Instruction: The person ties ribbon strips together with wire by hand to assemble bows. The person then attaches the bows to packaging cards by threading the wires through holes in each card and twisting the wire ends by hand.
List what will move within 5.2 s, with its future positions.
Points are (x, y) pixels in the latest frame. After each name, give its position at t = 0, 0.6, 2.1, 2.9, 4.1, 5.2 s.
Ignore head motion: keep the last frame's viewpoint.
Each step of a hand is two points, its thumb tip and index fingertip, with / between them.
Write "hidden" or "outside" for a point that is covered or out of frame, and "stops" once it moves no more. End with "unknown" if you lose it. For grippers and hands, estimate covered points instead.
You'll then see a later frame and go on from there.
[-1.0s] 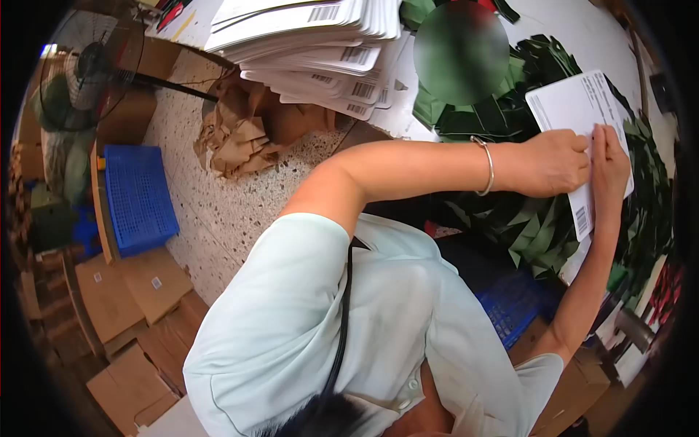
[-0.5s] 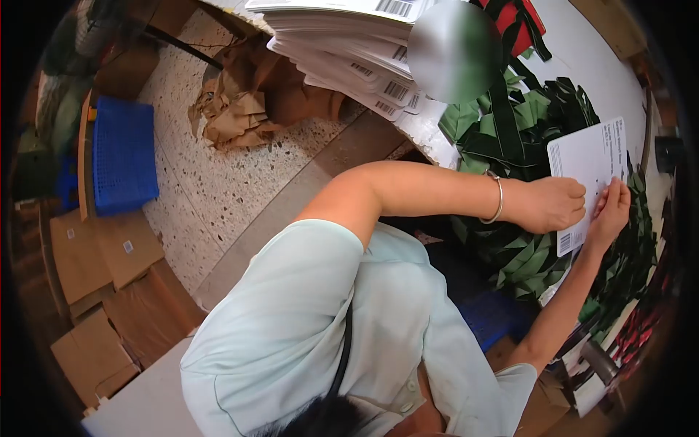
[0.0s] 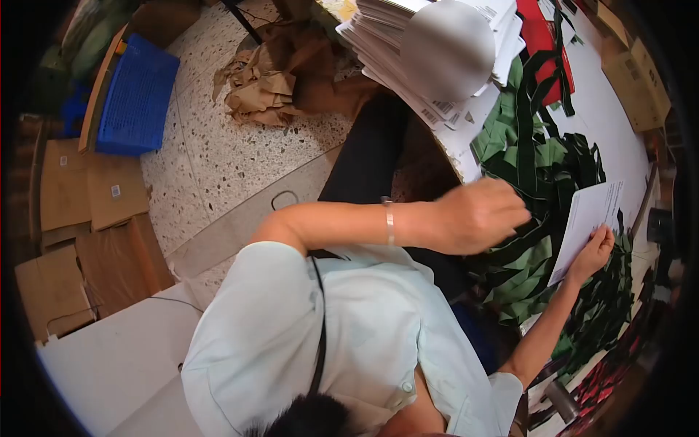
left hand: (504, 232)/(523, 217) (368, 133)/(371, 124) unknown

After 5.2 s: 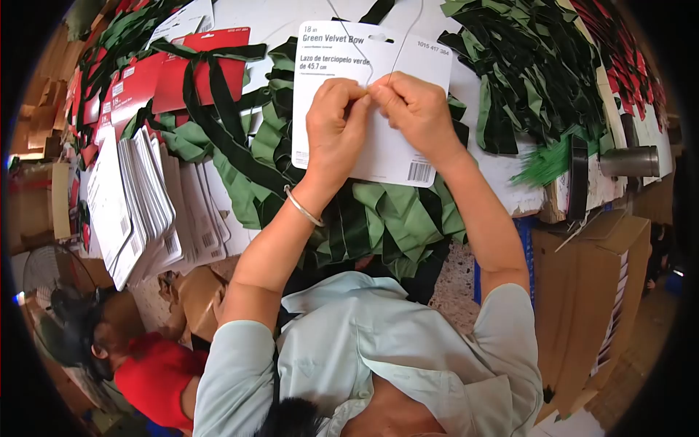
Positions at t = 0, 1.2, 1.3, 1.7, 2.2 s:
white bow packaging card with wire: (371, 103) (354, 113) (353, 111) (352, 116) (355, 111)
left hand: (366, 101)/(363, 100) (369, 129)/(369, 123) (369, 129)/(370, 123) (371, 135)/(371, 132) (367, 137)/(366, 128)
right hand: (376, 91)/(378, 93) (371, 96)/(374, 83) (378, 98)/(380, 86) (388, 119)/(374, 106) (389, 128)/(364, 114)

